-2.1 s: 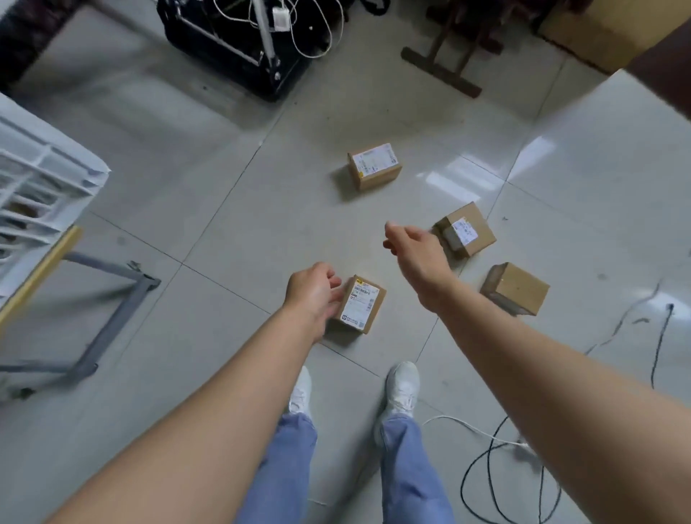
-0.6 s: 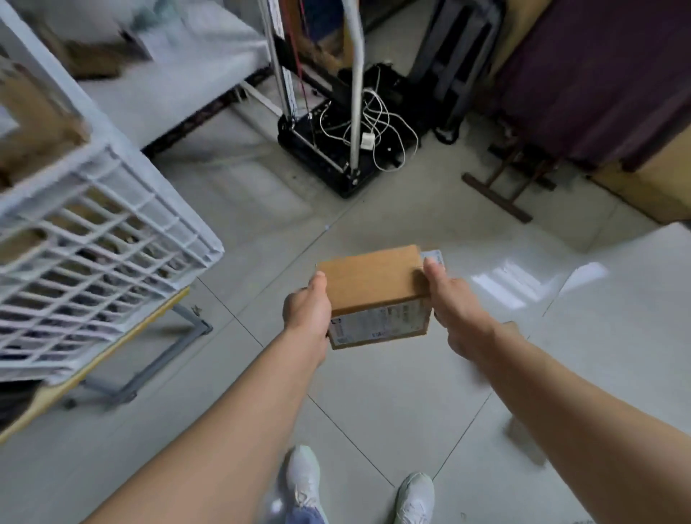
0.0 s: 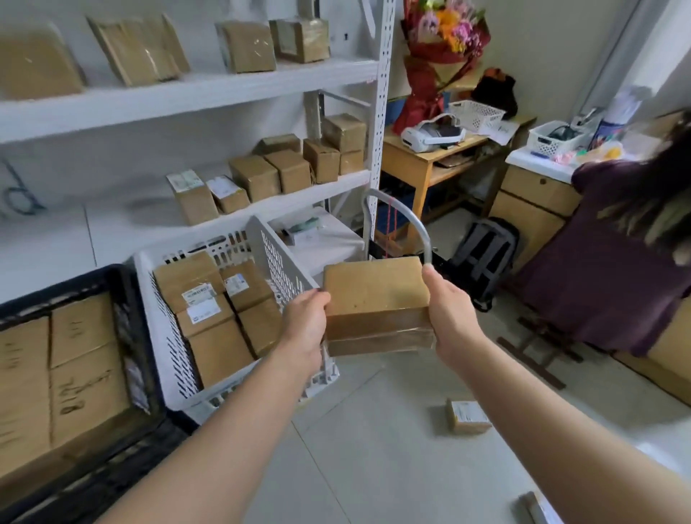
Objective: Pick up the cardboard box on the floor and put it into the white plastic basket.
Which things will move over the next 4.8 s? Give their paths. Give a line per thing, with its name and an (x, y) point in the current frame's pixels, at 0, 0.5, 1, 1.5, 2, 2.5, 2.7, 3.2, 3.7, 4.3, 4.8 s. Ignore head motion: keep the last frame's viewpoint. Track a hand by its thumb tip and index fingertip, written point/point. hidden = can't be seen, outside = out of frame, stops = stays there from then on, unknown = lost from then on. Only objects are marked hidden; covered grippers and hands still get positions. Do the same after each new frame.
small cardboard box with large shipping label: (377, 305) (238, 289) (219, 297) (203, 302) stops
left hand: (326, 298)/(334, 295) (196, 303)/(191, 296) (191, 297)/(184, 304) (182, 298)/(176, 305) (181, 292)/(164, 299) (186, 260)/(187, 260) (231, 227)/(235, 227) (469, 269)/(475, 268) (689, 423)/outside (567, 340)/(572, 345) (480, 363)/(475, 373)
right hand: (423, 265)/(409, 280) (270, 249)/(264, 265) (242, 263)/(237, 276) (222, 272)/(225, 286) (222, 272)/(215, 284) (224, 242)/(231, 259) (259, 218)/(254, 232) (519, 278)/(498, 284) outside (666, 376)/(650, 378) (540, 366)/(532, 379)

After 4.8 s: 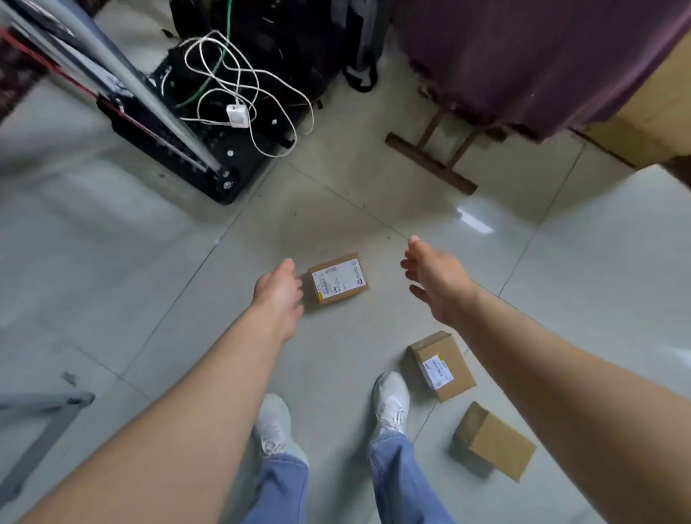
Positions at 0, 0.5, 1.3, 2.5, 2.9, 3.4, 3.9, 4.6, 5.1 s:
small cardboard box with large shipping label: (338, 280) (338, 278) (315, 257) hidden hidden hidden outside hidden hidden
left hand: (292, 263)/(296, 274) (307, 277)/(307, 282) (235, 238)/(261, 263) unknown
right hand: (409, 239)/(398, 260) (356, 261)/(354, 275) (366, 208)/(351, 241) unknown

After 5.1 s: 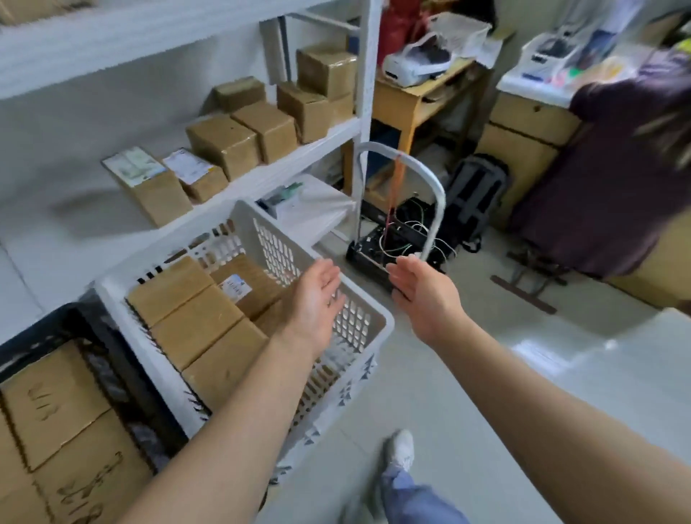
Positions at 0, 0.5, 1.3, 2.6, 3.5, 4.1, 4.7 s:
plain taped cardboard box: (633, 502) (633, 502) (633, 502) (635, 503) outside outside outside
left hand: (326, 262)/(332, 262) outside outside (632, 483)/(633, 489) outside outside outside
right hand: (403, 261)/(390, 261) outside outside (670, 516)/(655, 519) outside outside outside

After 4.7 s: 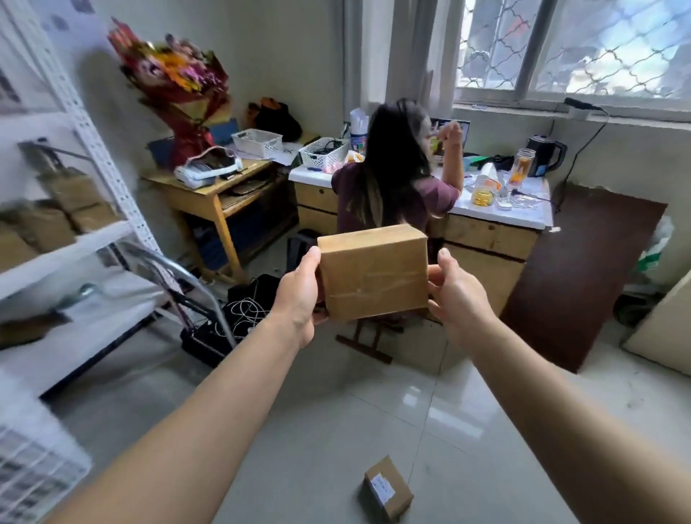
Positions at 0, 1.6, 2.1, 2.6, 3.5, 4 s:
plain taped cardboard box: (374, 271) outside outside outside outside hidden
left hand: (313, 245)/(334, 257) outside outside outside outside (141, 268)/(161, 280)
right hand: (438, 252)/(418, 277) outside outside outside outside (178, 284)/(178, 296)

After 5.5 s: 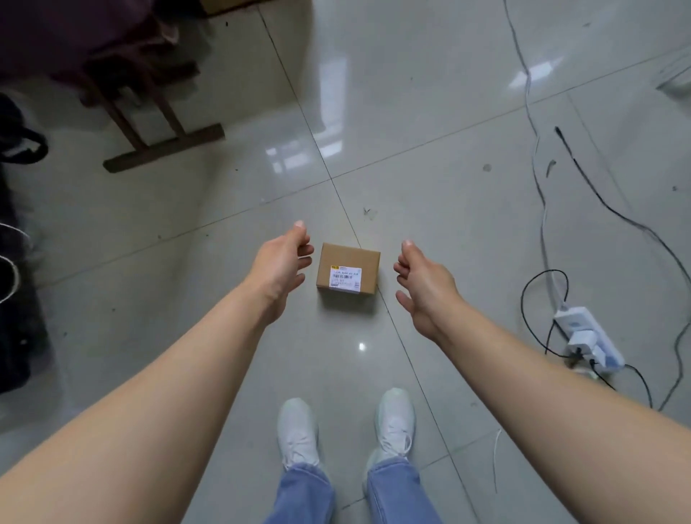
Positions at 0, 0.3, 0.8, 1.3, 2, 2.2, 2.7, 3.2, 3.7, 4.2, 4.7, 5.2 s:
cardboard box with small white label: (348, 270) (349, 270) (354, 264) (354, 188) hidden hidden hidden hidden hidden hidden hidden hidden
left hand: (299, 224)/(314, 243) (325, 250)/(328, 257) (327, 242)/(330, 253) (220, 100)/(275, 148) unknown
right hand: (402, 242)/(389, 262) (383, 258)/(383, 274) (382, 244)/(371, 258) (465, 82)/(412, 140) unknown

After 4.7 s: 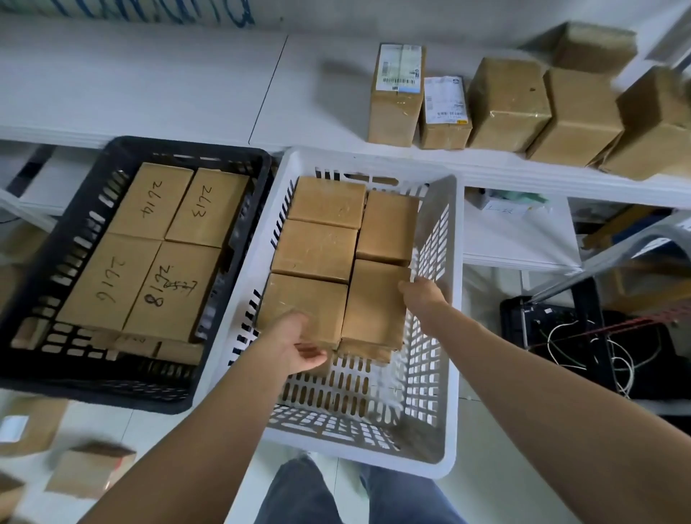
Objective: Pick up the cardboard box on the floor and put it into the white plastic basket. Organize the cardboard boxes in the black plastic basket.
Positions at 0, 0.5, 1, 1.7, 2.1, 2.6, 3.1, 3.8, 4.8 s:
cardboard box marked 2616: (109, 282) (109, 282) (109, 282) (109, 282) (109, 282) (109, 282) (99, 283) (123, 298) (133, 304)
cardboard box marked 2618: (174, 291) (174, 291) (174, 291) (174, 291) (174, 291) (174, 291) (178, 292) (193, 308) (197, 314)
left hand: (313, 326)/(311, 327) (291, 319)/(286, 315) (276, 358)/(279, 349) (287, 361)/(291, 350) (269, 299)/(274, 289) (84, 246)/(103, 243) (79, 267)/(89, 265) (91, 289)/(101, 287) (134, 192)/(138, 194)
right hand: (402, 284)/(403, 288) (392, 288)/(397, 290) (417, 313)/(410, 331) (416, 315)/(406, 334) (386, 275)/(372, 292) (214, 217)/(218, 225) (175, 252)/(198, 266) (180, 278)/(217, 292) (218, 200)/(250, 216)

